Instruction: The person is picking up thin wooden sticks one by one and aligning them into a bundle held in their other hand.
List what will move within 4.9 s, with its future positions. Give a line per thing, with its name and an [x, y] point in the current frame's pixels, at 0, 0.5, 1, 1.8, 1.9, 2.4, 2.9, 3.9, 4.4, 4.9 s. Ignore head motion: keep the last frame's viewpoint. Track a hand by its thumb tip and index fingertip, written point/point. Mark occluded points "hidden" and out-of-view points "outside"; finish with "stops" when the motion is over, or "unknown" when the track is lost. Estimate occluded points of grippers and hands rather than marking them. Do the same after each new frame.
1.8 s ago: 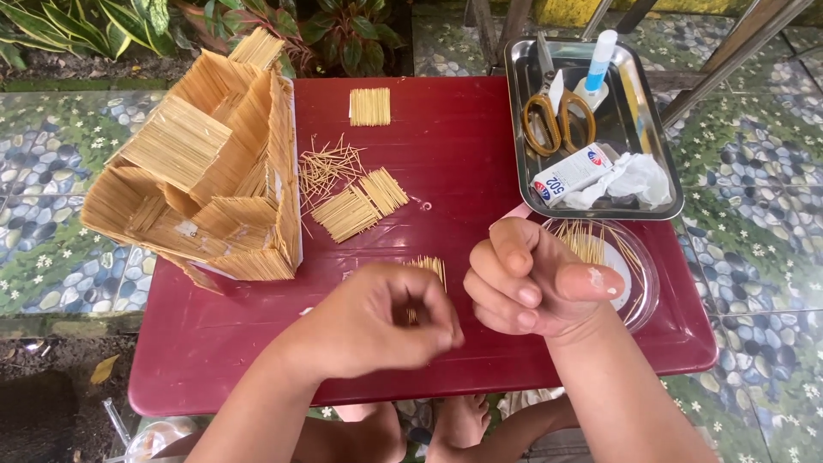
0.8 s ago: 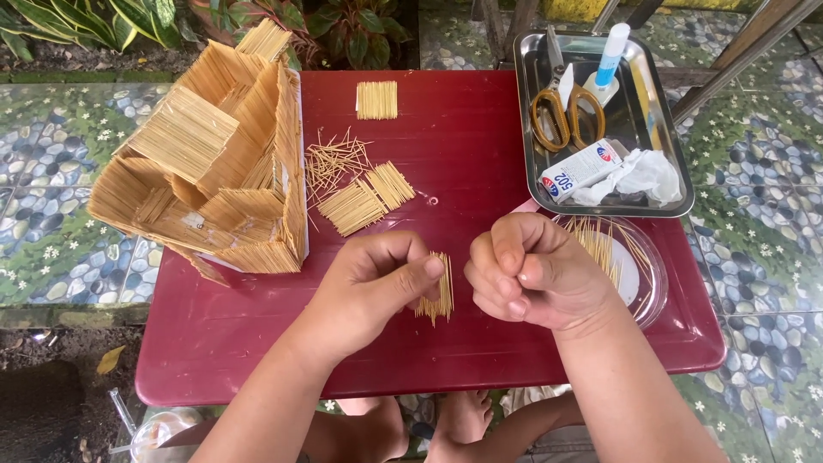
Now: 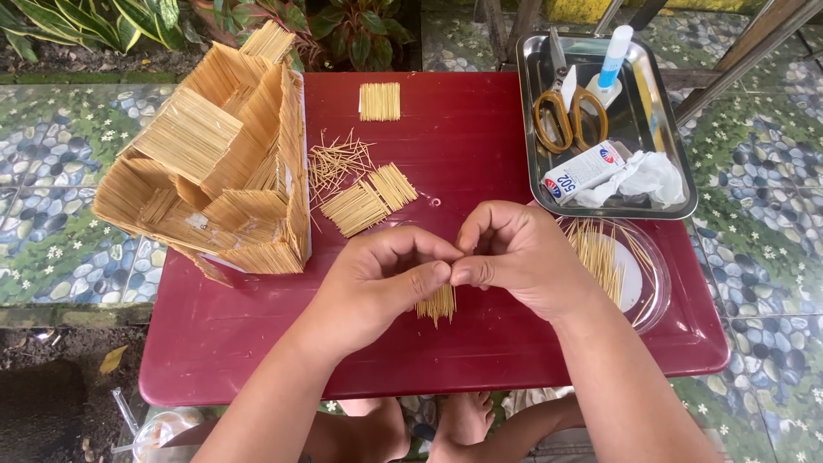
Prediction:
left hand: [449, 265]/[458, 261] [457, 281]/[457, 274] [456, 298]/[446, 299] [457, 304]/[449, 302] [456, 309]/[448, 306] [459, 317]/[453, 321] [448, 304]/[444, 314] [422, 230]/[409, 214] [415, 224]/[411, 218] [413, 221]/[414, 222]
right hand: [452, 276]/[466, 250] [443, 287]/[447, 250] [444, 309]/[430, 239] [444, 316]/[423, 238] [445, 320]/[421, 239] [448, 335]/[414, 245] [445, 312]/[423, 235] [433, 251]/[411, 225] [439, 241]/[418, 217] [438, 233]/[437, 229]

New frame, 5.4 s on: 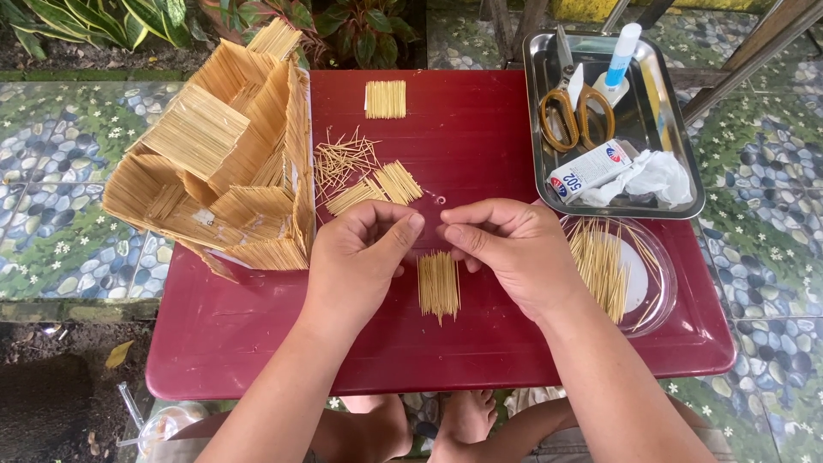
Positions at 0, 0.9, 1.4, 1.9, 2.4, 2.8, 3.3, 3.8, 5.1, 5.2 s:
left hand: [414, 220]/[416, 220] [413, 217]/[417, 220] [413, 217]/[417, 223] [414, 218]/[418, 223] [413, 217]/[417, 222] [413, 217]/[417, 220] [416, 219]/[419, 224] [423, 222]/[428, 226] [449, 311]/[445, 307] [448, 316]/[445, 311]
right hand: [446, 229]/[444, 218] [445, 232]/[447, 221] [445, 224]/[446, 224] [448, 233]/[452, 220] [448, 230]/[449, 217] [444, 231]/[451, 218] [442, 235]/[452, 214] [444, 238]/[452, 210] [439, 318]/[427, 236] [438, 325]/[425, 239]

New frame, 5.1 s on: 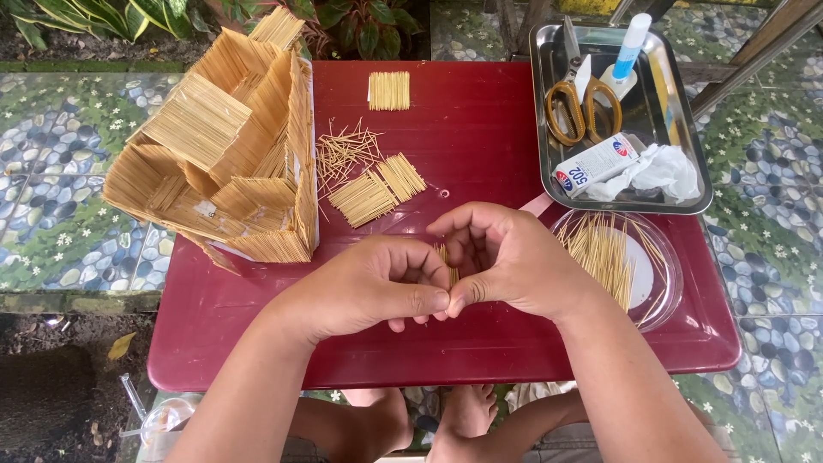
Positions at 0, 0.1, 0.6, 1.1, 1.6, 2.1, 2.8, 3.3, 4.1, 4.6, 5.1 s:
left hand: [453, 305]/[449, 301] [452, 310]/[449, 306] [451, 317]/[450, 312] [453, 314]/[451, 318] [445, 303]/[443, 308] [455, 288]/[455, 278] [450, 297]/[446, 293] [457, 283]/[453, 280] [455, 285]/[449, 287] stops
right hand: [443, 312]/[430, 230] [442, 319]/[429, 233] [443, 326]/[425, 235] [447, 330]/[428, 234] [441, 317]/[432, 228] [446, 292]/[444, 214] [438, 304]/[436, 221] [448, 285]/[451, 212] [448, 289]/[451, 213] stops

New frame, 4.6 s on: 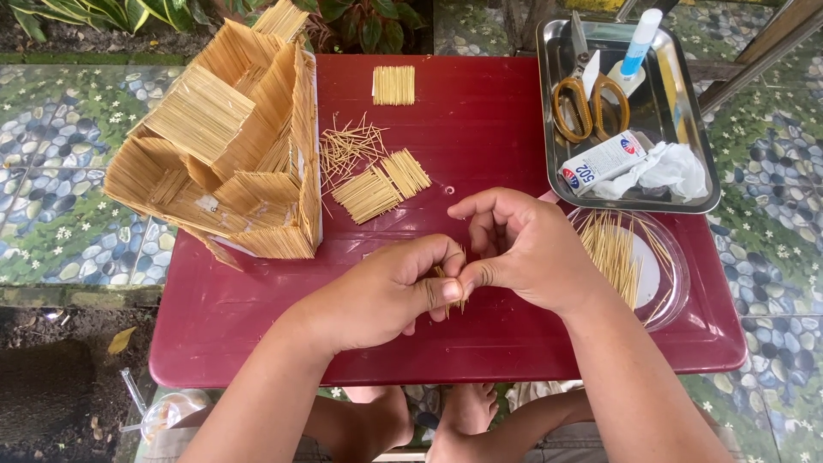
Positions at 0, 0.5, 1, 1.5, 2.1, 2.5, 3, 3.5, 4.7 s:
left hand: [460, 286]/[452, 290] [461, 283]/[451, 289] [459, 283]/[449, 289] [458, 270]/[452, 275] [462, 286]/[452, 290] [465, 280]/[454, 282] [463, 295]/[453, 300] [460, 284]/[453, 297] [460, 265]/[455, 276]
right hand: [453, 293]/[456, 211] [451, 291]/[454, 211] [452, 287]/[455, 210] [451, 277]/[457, 208] [453, 293]/[456, 213] [455, 288]/[458, 208] [456, 308]/[454, 214] [456, 298]/[461, 211] [453, 278]/[465, 201]

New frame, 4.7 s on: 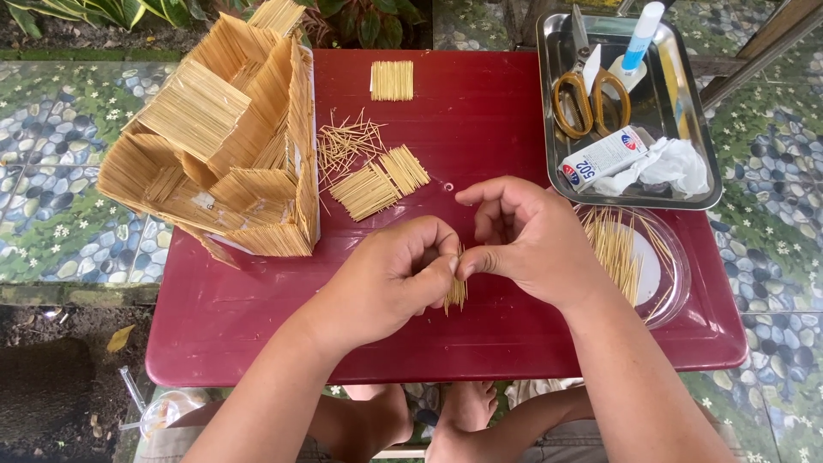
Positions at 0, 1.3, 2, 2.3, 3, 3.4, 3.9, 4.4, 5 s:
left hand: [458, 262]/[453, 273] [460, 287]/[455, 292] [453, 256]/[447, 265] [455, 257]/[465, 245] [465, 290]/[458, 286] [462, 289]/[462, 294] [459, 276]/[457, 278] [452, 262]/[448, 266] [442, 251]/[442, 257]
right hand: [452, 275]/[464, 197] [454, 293]/[461, 200] [450, 260]/[472, 189] [454, 270]/[468, 190] [452, 299]/[454, 207] [453, 300]/[458, 204] [450, 279]/[469, 195] [449, 262]/[471, 191] [447, 247]/[476, 185]

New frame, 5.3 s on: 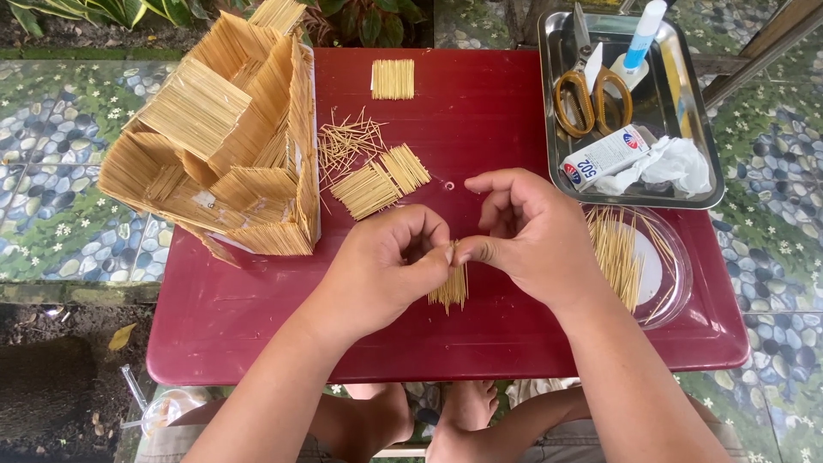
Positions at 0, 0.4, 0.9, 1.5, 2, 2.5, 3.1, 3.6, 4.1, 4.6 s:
left hand: [445, 252]/[444, 259] [464, 271]/[461, 264] [464, 279]/[456, 286] [464, 265]/[454, 278] [460, 256]/[452, 270] [469, 308]/[455, 298] [484, 418]/[467, 396] [427, 206]/[427, 224] [454, 237]/[462, 231] [462, 246]/[467, 239]
right hand: [448, 256]/[471, 187] [457, 277]/[463, 192] [450, 291]/[458, 200] [451, 275]/[465, 191] [454, 247]/[470, 187] [478, 197]/[479, 200] [477, 200]/[476, 202] [471, 208]/[473, 210] [469, 260]/[492, 231] [644, 313]/[541, 269]

